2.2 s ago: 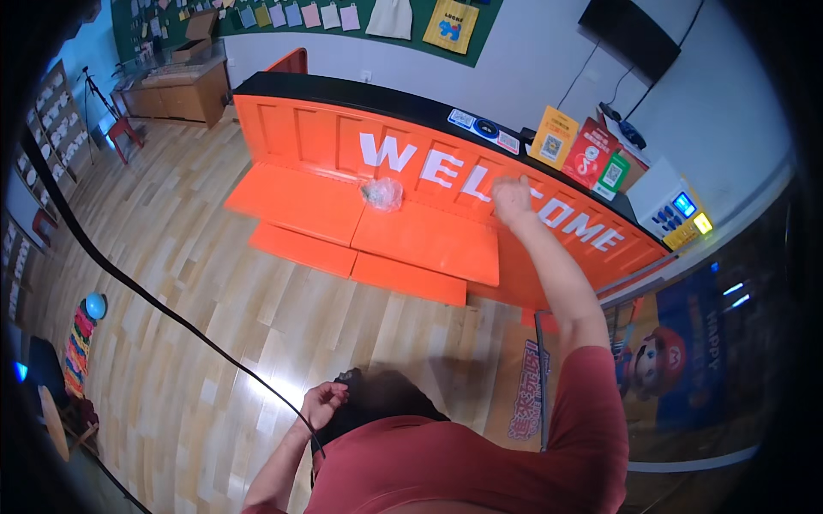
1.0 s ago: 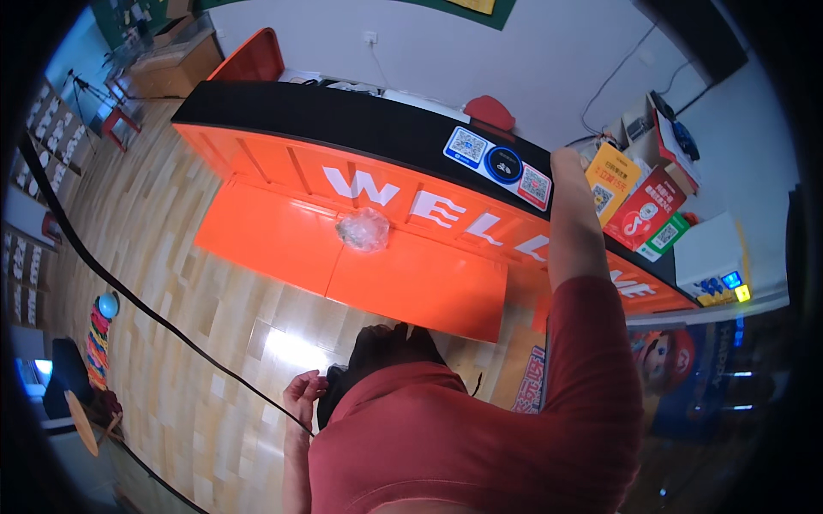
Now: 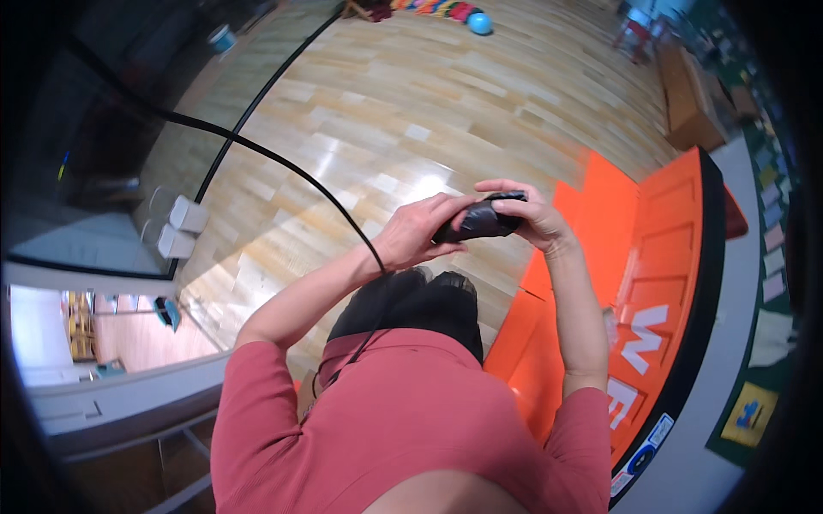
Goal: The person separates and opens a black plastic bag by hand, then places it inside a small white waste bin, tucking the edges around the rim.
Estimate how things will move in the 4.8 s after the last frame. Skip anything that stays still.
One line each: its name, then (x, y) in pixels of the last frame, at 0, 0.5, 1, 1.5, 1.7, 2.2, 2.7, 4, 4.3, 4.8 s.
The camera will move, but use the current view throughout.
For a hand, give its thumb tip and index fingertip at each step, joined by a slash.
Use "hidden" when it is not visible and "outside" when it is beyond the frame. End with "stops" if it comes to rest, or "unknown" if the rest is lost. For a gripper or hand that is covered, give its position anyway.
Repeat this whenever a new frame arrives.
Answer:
roll of black plastic bags: (481, 218) (192, 231) (157, 290) (135, 278) (116, 259) (102, 269) (109, 252) (138, 313) (119, 331) (90, 229)
black plastic bag: hidden (314, 206) (210, 231) (172, 246) (156, 257) (140, 245) (137, 243) (141, 229) (138, 214) (122, 210)
left hand: (465, 250)/(473, 199) (268, 211)/(282, 204) (192, 283)/(198, 276) (153, 288)/(159, 274) (144, 262)/(154, 257) (131, 268)/(137, 262) (126, 260)/(135, 254) (136, 316)/(142, 320) (100, 325)/(105, 322) (122, 212)/(128, 213)
right hand: (497, 204)/(482, 188) (309, 186)/(304, 186) (220, 172)/(218, 176) (190, 185)/(180, 183) (139, 247)/(146, 258) (140, 231)/(143, 232) (139, 231)/(143, 234) (138, 220)/(142, 224) (135, 206)/(138, 208) (120, 205)/(123, 208)

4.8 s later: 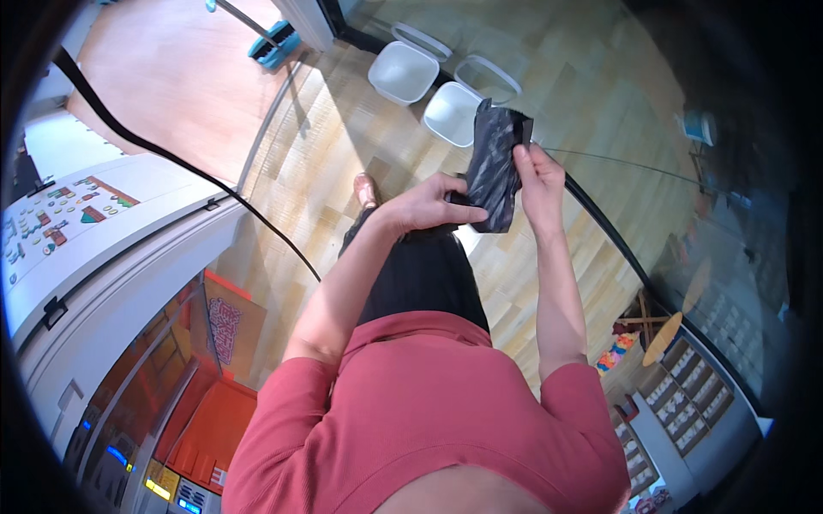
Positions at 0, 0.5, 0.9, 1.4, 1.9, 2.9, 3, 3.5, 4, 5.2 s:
roll of black plastic bags: (437, 218) (403, 207) (318, 187) (457, 192) (382, 195) (431, 210) (430, 210) (423, 209) (405, 203) (336, 216)
black plastic bag: (495, 167) (446, 137) (484, 155) (537, 177) (482, 169) (444, 150) (443, 149) (439, 142) (433, 140) (424, 188)
left hand: (484, 214)/(476, 206) (437, 161)/(433, 151) (325, 146)/(319, 153) (483, 150)/(486, 157) (396, 145)/(403, 145) (460, 174)/(455, 174) (462, 173)/(457, 173) (440, 167)/(443, 173) (413, 158)/(416, 168) (325, 159)/(338, 164)
right hand: (518, 148)/(504, 150) (485, 170)/(480, 172) (546, 154)/(538, 152) (553, 173)/(533, 162) (567, 161)/(560, 159) (467, 167)/(466, 167) (471, 162)/(469, 161) (472, 169)/(467, 172) (462, 170)/(460, 171) (517, 196)/(511, 192)

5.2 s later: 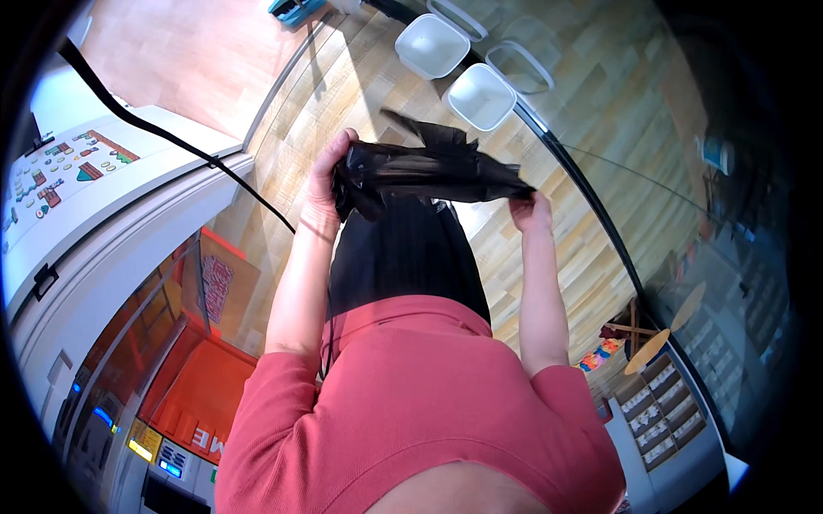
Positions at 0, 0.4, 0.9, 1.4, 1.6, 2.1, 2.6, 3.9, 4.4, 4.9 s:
roll of black plastic bags: (343, 193) (356, 208) (309, 192) (434, 211) (417, 193) (438, 24) hidden (438, 138) (443, 138) (417, 120)
black plastic bag: (437, 170) (404, 153) (457, 161) (526, 201) (497, 194) (571, 25) (522, 53) (489, 108) (466, 112) (478, 115)
left hand: (337, 131)/(351, 137) (381, 165)/(375, 172) (339, 151)/(333, 150) (465, 180)/(465, 175) (430, 168)/(418, 169) (454, 32)/(444, 22) (435, 30)/(428, 34) (431, 104)/(430, 110) (438, 113)/(436, 118) (434, 93)/(431, 94)
right hand: (528, 188)/(522, 183) (453, 156)/(449, 138) (537, 155)/(530, 145) (599, 211)/(584, 197) (572, 220)/(572, 218) (611, 122)/(618, 102) (614, 89)/(619, 72) (507, 132)/(499, 125) (481, 106)/(476, 106) (524, 121)/(520, 117)

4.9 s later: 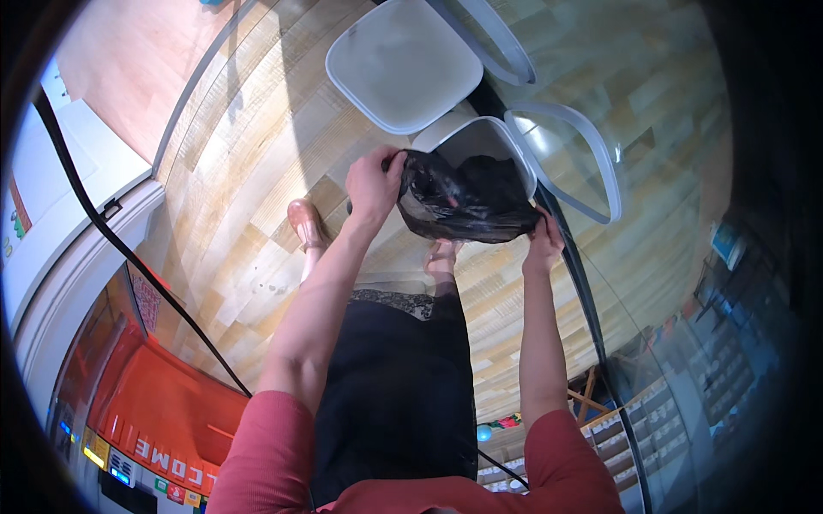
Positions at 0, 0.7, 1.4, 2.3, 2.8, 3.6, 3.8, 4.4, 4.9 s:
roll of black plastic bags: (354, 203) (411, 138) (383, 205) (402, 240) (349, 197) (400, 151) (406, 152) (408, 246) (394, 276)
black plastic bag: (465, 199) (491, 177) (468, 177) (454, 192) (459, 185) (470, 192) (478, 193) (466, 187) (459, 187)
left hand: (396, 155)/(391, 154) (469, 130)/(472, 115) (420, 173)/(404, 170) (396, 195)/(401, 195) (391, 155)/(392, 149) (473, 132)/(471, 130) (475, 134)/(469, 134) (452, 246)/(451, 239) (440, 265)/(441, 253)
right hand: (535, 215)/(532, 205) (539, 216)/(525, 207) (502, 239)/(513, 227) (464, 264)/(462, 253) (523, 248)/(522, 239) (528, 189)/(527, 181) (535, 188)/(532, 180) (469, 175)/(464, 167) (480, 183)/(481, 164)

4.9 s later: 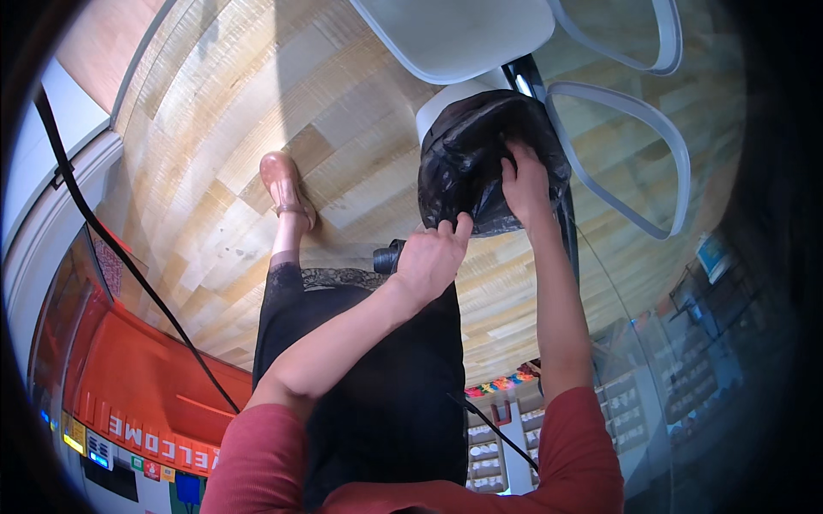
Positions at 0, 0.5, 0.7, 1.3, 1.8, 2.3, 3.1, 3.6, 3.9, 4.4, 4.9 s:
roll of black plastic bags: (391, 258) (412, 250) (413, 250) (420, 167) (415, 197) (410, 225) (324, 182) (291, 174) (255, 138) (225, 168) (188, 159)
black plastic bag: (489, 162) (487, 164) (486, 163) (495, 166) (493, 166) (509, 158) stops
black plastic bag: hidden hidden hidden hidden hidden hidden hidden (252, 227) (260, 246) (304, 228) (312, 164)
white bin rim ring: (619, 158) (619, 158) (619, 158) (619, 158) (619, 158) (625, 161) (511, 173) stops
left hand: (448, 251)/(451, 236) (461, 241)/(467, 225) (465, 242)/(472, 220) (435, 163)/(433, 130) (439, 162)/(437, 134) (427, 187)/(420, 172) (290, 115)/(351, 125) (212, 136)/(202, 87) (253, 189)/(256, 72) (238, 135)/(281, 96) (187, 131)/(212, 122)
right hand: (507, 158)/(511, 136) (481, 147)/(487, 145) (481, 137)/(483, 130) (469, 138)/(470, 126) (487, 141)/(490, 134) (642, 221)/(678, 208) (378, 230)/(396, 200) (317, 184)/(326, 148) (267, 162)/(285, 111) (397, 278)/(407, 241) (559, 192)/(565, 152)

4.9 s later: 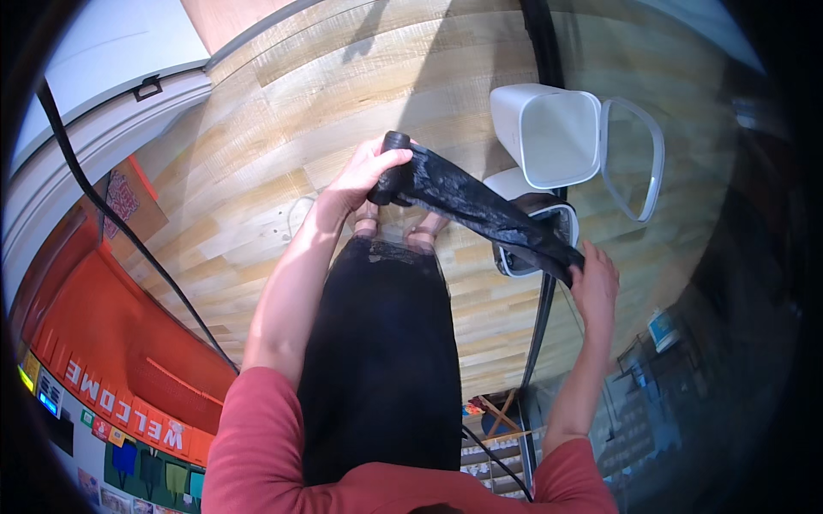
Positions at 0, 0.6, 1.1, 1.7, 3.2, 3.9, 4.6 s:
roll of black plastic bags: (390, 167) (358, 170) (356, 175) (386, 146) (480, 177) (578, 174) outside
black plastic bag: (489, 213) (424, 199) (421, 207) (426, 211) (521, 275) (523, 290) (590, 351)
left hand: (410, 152)/(415, 151) (382, 162)/(387, 153) (375, 167)/(374, 155) (418, 148)/(394, 151) (567, 194)/(508, 174) (611, 221)/(584, 167) unknown
right hand: (581, 255)/(587, 239) (452, 188)/(455, 197) (445, 211)/(462, 226) (433, 203)/(429, 221) (525, 270)/(514, 256) (578, 247)/(556, 235) (674, 335)/(669, 322)

